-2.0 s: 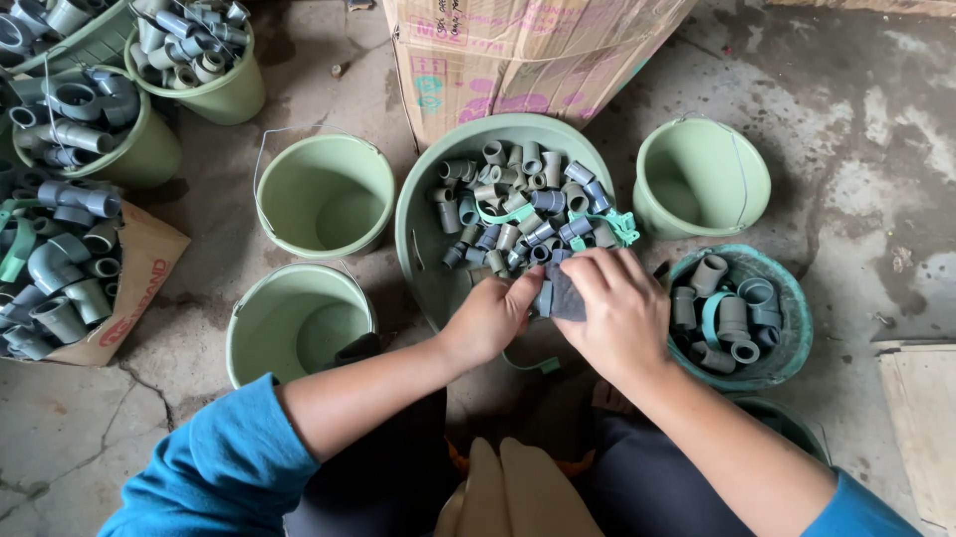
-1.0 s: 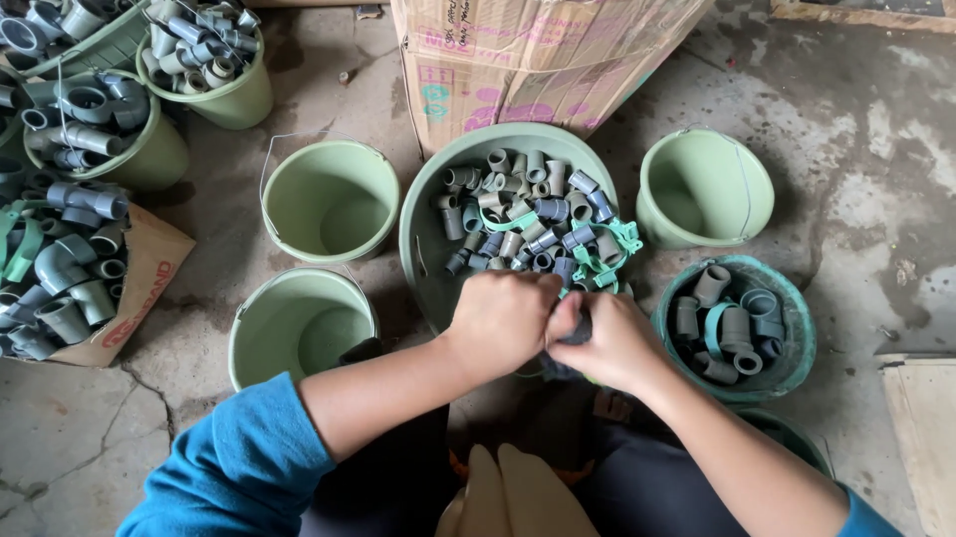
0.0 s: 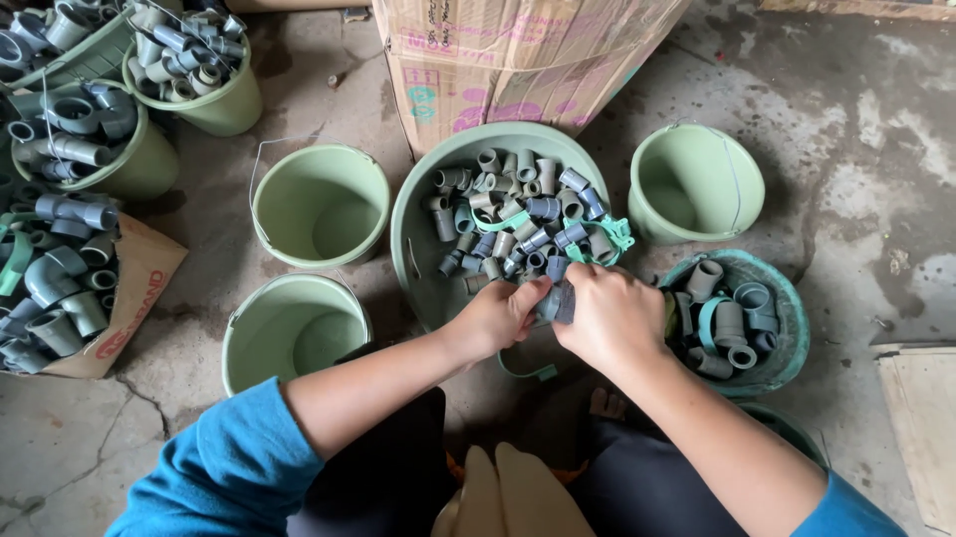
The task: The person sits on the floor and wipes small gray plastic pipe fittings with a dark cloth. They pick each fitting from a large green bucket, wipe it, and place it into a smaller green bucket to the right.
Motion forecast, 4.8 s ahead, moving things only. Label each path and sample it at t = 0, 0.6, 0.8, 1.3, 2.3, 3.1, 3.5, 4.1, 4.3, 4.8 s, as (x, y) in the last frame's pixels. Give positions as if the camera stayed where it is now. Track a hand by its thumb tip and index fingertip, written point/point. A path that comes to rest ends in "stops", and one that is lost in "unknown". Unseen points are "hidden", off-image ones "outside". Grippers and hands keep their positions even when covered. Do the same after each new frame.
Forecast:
dark gray cloth with green patch: (565, 303) (573, 314) (560, 310) (558, 296) (584, 277) (565, 321) (572, 377) (551, 339) (574, 382) (549, 309)
blue-gray threaded pipe fitting: (545, 306) (552, 308) (540, 310) (533, 290) (521, 284) (533, 304) (534, 345) (526, 319) (533, 317) (516, 305)
left hand: (548, 275)/(532, 323) (560, 316)/(533, 315) (538, 284)/(515, 334) (529, 266)/(519, 287) (525, 314)/(511, 263) (536, 296)/(536, 288) (537, 380)/(520, 322) (527, 277)/(516, 328) (544, 339)/(529, 302) (520, 264)/(506, 317)
right hand: (553, 322)/(575, 290) (563, 323)/(573, 314) (552, 324)/(567, 299) (551, 312)/(559, 277) (604, 257)/(577, 210) (556, 326)/(543, 255) (553, 363)/(537, 341) (537, 342)/(552, 313) (550, 353)/(552, 349) (548, 326)/(555, 293)

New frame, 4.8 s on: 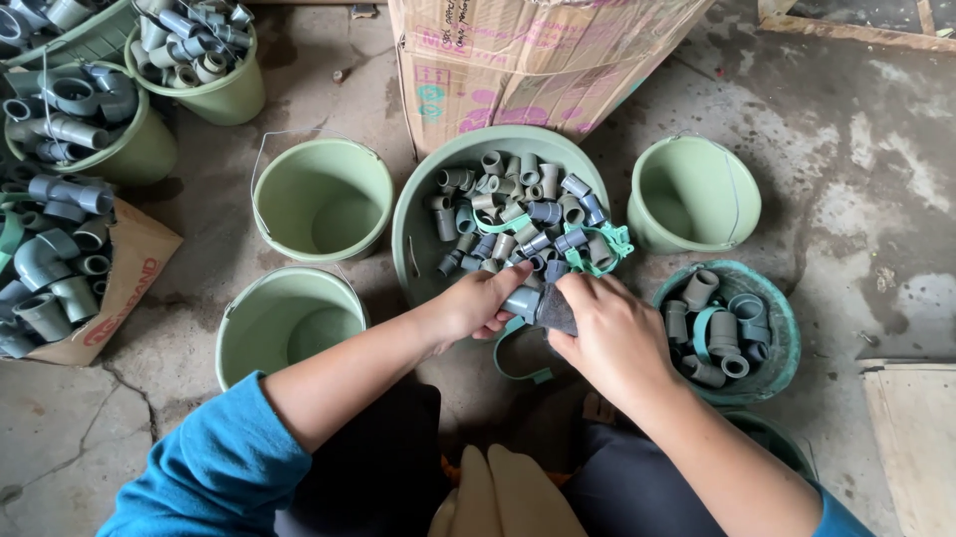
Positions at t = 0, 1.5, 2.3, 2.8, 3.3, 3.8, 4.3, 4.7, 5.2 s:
dark gray cloth with green patch: (557, 309) (580, 320) (585, 312) (575, 329) (592, 320) (594, 317) (581, 320) (586, 329) (596, 330)
blue-gray threaded pipe fitting: (524, 303) (531, 287) (532, 303) (529, 270) (530, 273) (540, 293) (535, 296) (534, 320) (547, 309)
left hand: (530, 263)/(514, 315) (515, 246)/(509, 287) (522, 270)/(509, 322) (541, 274)/(522, 255) (534, 284)/(544, 251) (547, 302)/(551, 276) (547, 312)/(541, 283) (545, 325)/(547, 314) (550, 317)/(550, 299)
right hand: (555, 325)/(563, 293) (561, 301)/(561, 281) (563, 296)/(562, 302) (567, 289)/(574, 279) (585, 274)/(585, 263) (571, 305)/(581, 287) (564, 303)/(560, 287) (574, 317)/(568, 314) (574, 343)/(577, 304)

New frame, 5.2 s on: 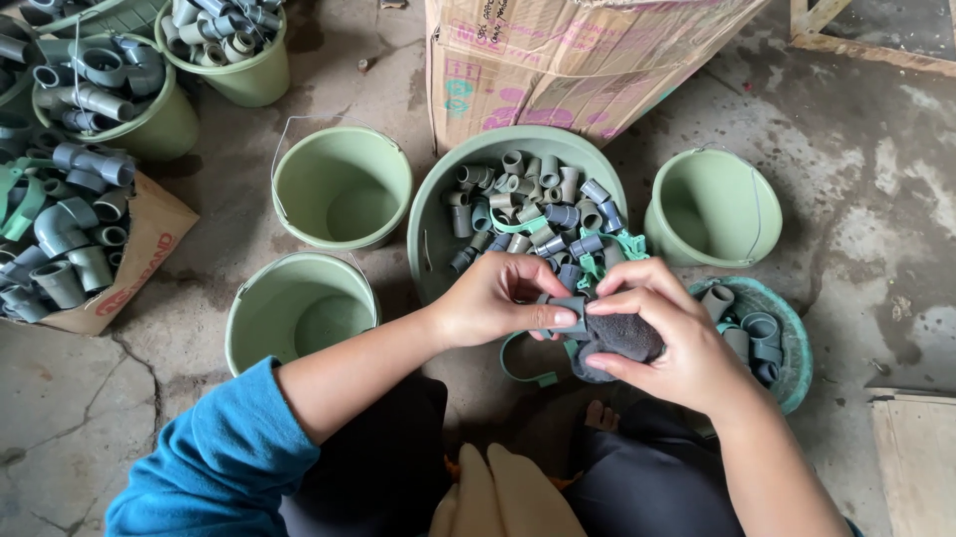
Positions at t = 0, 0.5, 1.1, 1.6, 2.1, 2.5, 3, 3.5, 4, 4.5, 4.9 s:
dark gray cloth with green patch: (615, 340) (606, 377) (609, 284) (605, 369) (644, 274) (610, 318) (622, 387) (719, 450) (779, 443) (933, 452) (918, 454)
blue-gray threaded pipe fitting: (565, 315) (552, 322) (540, 329) (568, 307) (559, 272) (592, 331) (645, 300) (781, 380) (837, 379) (772, 320) (745, 311)
left hand: (568, 324)/(568, 306) (590, 353)/(587, 346) (541, 278)/(541, 324) (575, 330)/(581, 282) (569, 304)/(557, 244) (593, 351)/(606, 315) (616, 331)/(632, 273) (731, 392)/(796, 359) (755, 381)/(774, 349) (743, 331)/(733, 309) (704, 321)/(721, 302)
right hand: (592, 351)/(597, 312) (593, 349)/(610, 302) (575, 324)/(584, 349) (600, 346)/(607, 316) (660, 276)/(678, 226) (612, 261)/(609, 256) (579, 371)/(603, 279) (727, 380)/(722, 345) (788, 379)/(788, 353) outside outside/(952, 415)

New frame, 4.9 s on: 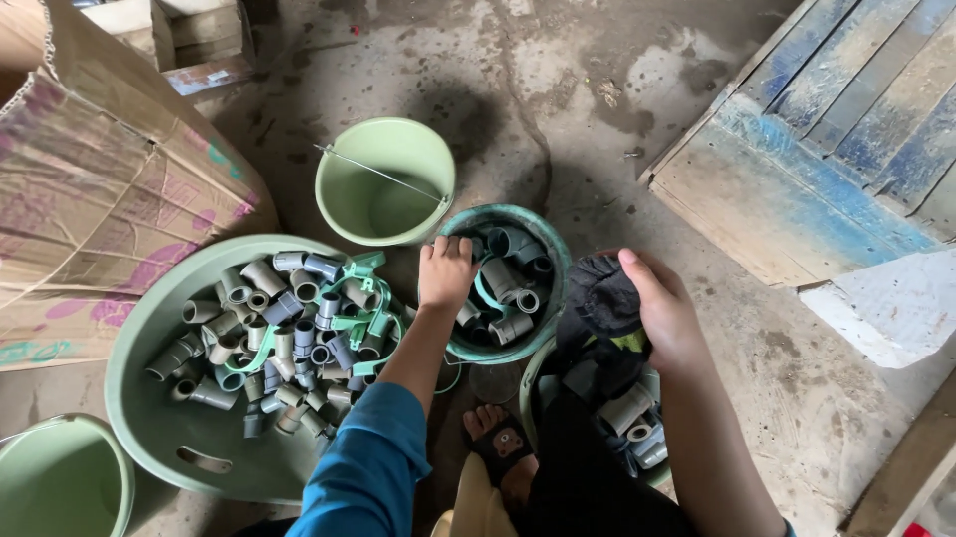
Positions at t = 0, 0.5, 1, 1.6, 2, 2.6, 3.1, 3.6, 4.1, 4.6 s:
dark gray cloth with green patch: (605, 313) (584, 313) (395, 390) outside (180, 497) (214, 384) (260, 365) (230, 408) (176, 501) (168, 488)
blue-gray threaded pipe fitting: (476, 248) hidden hidden (469, 267) stops
small gray pipe fitting: hidden hidden hidden hidden hidden hidden hidden (171, 425) (133, 472) outside
left hand: (475, 270)/(463, 250) (470, 280)/(463, 255) (282, 464)/(276, 460) outside (95, 492)/(82, 482) (293, 367)/(269, 362) (307, 368)/(309, 370) (193, 418)/(199, 408) (27, 531)/(98, 493) outside/(44, 533)
right hand: (616, 249)/(607, 247) (600, 259)/(597, 255) (357, 364)/(359, 310) outside (163, 504)/(172, 437) (205, 334)/(194, 331) (255, 317)/(250, 323) (213, 369)/(214, 359) (138, 478)/(150, 455) (101, 487)/(112, 428)

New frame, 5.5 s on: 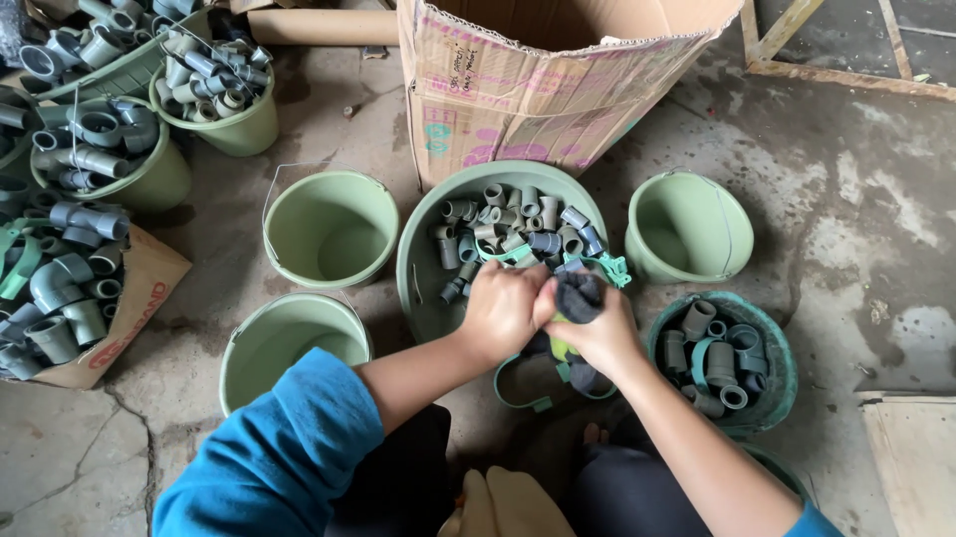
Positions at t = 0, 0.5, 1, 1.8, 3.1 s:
dark gray cloth with green patch: (577, 310) (536, 320) (577, 375) (525, 336) (585, 301)
left hand: (555, 287)/(536, 299) (534, 276)/(510, 319) (557, 310)/(534, 307) (524, 279)/(519, 331) (543, 293)/(537, 264)
right hand: (549, 320)/(561, 297) (530, 314)/(540, 289) (546, 354)/(547, 345) (549, 341)/(541, 301) (610, 255)/(576, 262)

